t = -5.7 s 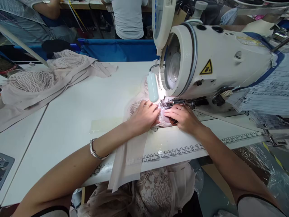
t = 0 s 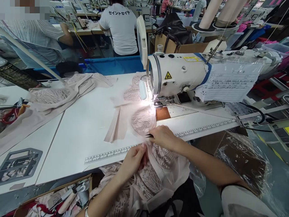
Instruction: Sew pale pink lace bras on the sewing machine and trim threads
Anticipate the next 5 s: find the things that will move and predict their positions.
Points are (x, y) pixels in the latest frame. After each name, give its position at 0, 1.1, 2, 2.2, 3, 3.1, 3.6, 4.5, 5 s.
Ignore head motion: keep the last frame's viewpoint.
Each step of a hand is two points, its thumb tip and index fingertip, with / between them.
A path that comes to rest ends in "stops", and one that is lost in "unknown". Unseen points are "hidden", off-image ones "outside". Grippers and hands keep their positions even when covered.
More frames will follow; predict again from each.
pale pink lace bra: (156, 164) (143, 145) (150, 136) (160, 138) (164, 131) (164, 131) (165, 132) (165, 131) (164, 129)
red and black thread snips: (150, 136) (141, 146) (161, 134) (166, 128) (161, 112) (160, 113) (157, 117) (157, 116) (157, 113)
left hand: (148, 141)/(144, 160) (129, 125)/(130, 141) (108, 113)/(98, 105) (157, 134)/(159, 129) (157, 122)/(155, 112) (157, 122)/(155, 112) (157, 120)/(156, 112) (156, 119)/(154, 109) (152, 118)/(154, 119)
right hand: (150, 138)/(154, 140) (137, 149)/(143, 152) (156, 135)/(156, 139) (162, 133)/(169, 137) (159, 111)/(160, 113) (159, 112)/(159, 112) (158, 113)/(155, 111) (160, 113)/(155, 110) (161, 111)/(154, 111)

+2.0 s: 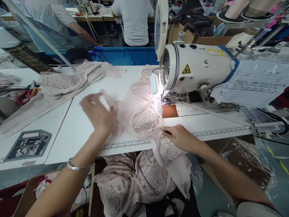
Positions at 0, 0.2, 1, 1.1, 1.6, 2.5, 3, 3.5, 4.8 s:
pale pink lace bra: (154, 133) (164, 136) (168, 128) (169, 128) (169, 128) (169, 128) (168, 126) (166, 123) (163, 117)
red and black thread snips: (167, 132) (174, 127) (168, 109) (167, 111) (164, 114) (164, 113) (164, 111) (172, 116) (169, 114)
left hand: (115, 105)/(106, 95) (162, 132)/(165, 126) (163, 119)/(162, 109) (164, 119)/(162, 109) (164, 118)/(163, 109) (163, 117)/(162, 106) (159, 115)/(160, 115) (160, 117)/(158, 116) (162, 115)/(160, 112)
right hand: (162, 133)/(161, 137) (169, 131)/(176, 136) (167, 108)/(167, 110) (166, 109)/(166, 109) (165, 110)/(162, 108) (168, 110)/(162, 107) (169, 109)/(161, 108) (168, 114)/(170, 116) (173, 111)/(163, 107)

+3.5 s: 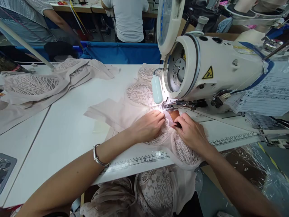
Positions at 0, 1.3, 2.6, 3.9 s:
pale pink lace bra: (140, 90) (140, 90) (140, 90) (136, 85)
pale pink lace bra: (171, 134) (166, 127) (167, 124) (168, 118)
red and black thread snips: (177, 125) (173, 122) (182, 129) (192, 113)
left hand: (163, 127)/(161, 125) (166, 126)/(163, 120) (166, 124)/(165, 121) (132, 84)/(127, 79)
right hand: (172, 123)/(175, 125) (178, 118)/(165, 113) (184, 122)/(169, 121) (189, 112)/(185, 111)

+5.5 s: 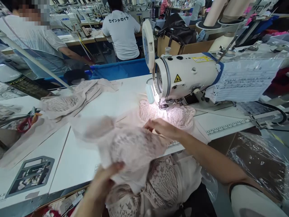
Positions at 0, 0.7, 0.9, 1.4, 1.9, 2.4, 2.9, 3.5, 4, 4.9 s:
pale pink lace bra: (129, 149) (174, 207) (176, 203) (173, 204) (174, 207) (175, 210) (173, 214) (205, 192) (168, 192) (161, 153)
red and black thread snips: hidden (201, 176) (199, 166) (194, 149) (195, 152) (197, 154) (188, 175) (223, 147) (202, 168) (220, 122)
left hand: (132, 164)/(132, 151) (157, 190)/(146, 196) (159, 182)/(143, 190) (151, 166)/(138, 170) (147, 169)/(138, 173) (148, 170)/(139, 174) (163, 161)/(150, 168) (164, 204)/(173, 197) (122, 167)/(144, 149) (127, 168)/(146, 139)
right hand: (144, 125)/(146, 137) (196, 204)/(194, 196) (200, 191)/(195, 180) (188, 159)/(196, 156) (191, 163)/(197, 161) (192, 167)/(198, 163) (183, 194)/(181, 191) (206, 156)/(200, 156) (190, 180)/(189, 179) (204, 197)/(156, 166)

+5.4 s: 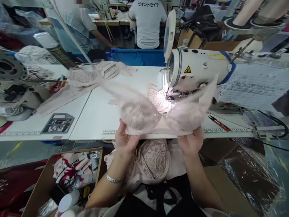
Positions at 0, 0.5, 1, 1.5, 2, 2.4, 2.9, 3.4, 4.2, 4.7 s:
pale pink lace bra: (163, 118) (162, 117) (161, 117) (161, 117) (166, 152) (163, 147) (151, 124) (151, 123) (152, 125) (151, 125)
left hand: (123, 118)/(131, 108) (126, 116)/(135, 106) (127, 116)/(135, 107) (126, 118)/(135, 108) (115, 129)/(121, 141) (122, 133)/(122, 141) (118, 134)/(118, 136) (148, 136)/(152, 134) (141, 130)/(148, 124) (139, 130)/(148, 119)
right hand: (194, 122)/(183, 115) (192, 118)/(188, 114) (192, 118)/(187, 114) (191, 119)/(186, 116) (203, 144)/(198, 142) (197, 136)/(190, 136) (183, 129)/(182, 132) (159, 132)/(154, 134) (160, 128)/(155, 118) (161, 128)/(155, 119)

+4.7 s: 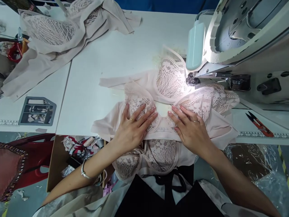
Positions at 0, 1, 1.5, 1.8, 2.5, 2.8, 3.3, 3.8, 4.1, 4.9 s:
pale pink lace bra: (163, 122) (164, 122) (163, 122) (162, 121) (162, 123) (162, 124) (196, 191) (209, 181) (202, 169) (197, 171)
left hand: (146, 127)/(159, 114) (143, 126)/(156, 112) (145, 126)/(157, 112) (146, 127)/(158, 116) (146, 126)/(156, 113) (150, 139)/(149, 124) (175, 173)/(186, 157) (216, 174)/(221, 168) (200, 162)/(196, 168) (184, 150)/(181, 150)
right hand: (175, 125)/(168, 113) (175, 127)/(173, 109) (175, 126)/(170, 113) (175, 125)/(167, 115) (175, 125)/(169, 113) (170, 120)/(164, 116) (216, 182)/(218, 188) (214, 169)/(206, 170) (207, 162)/(203, 161) (244, 163)/(249, 174)

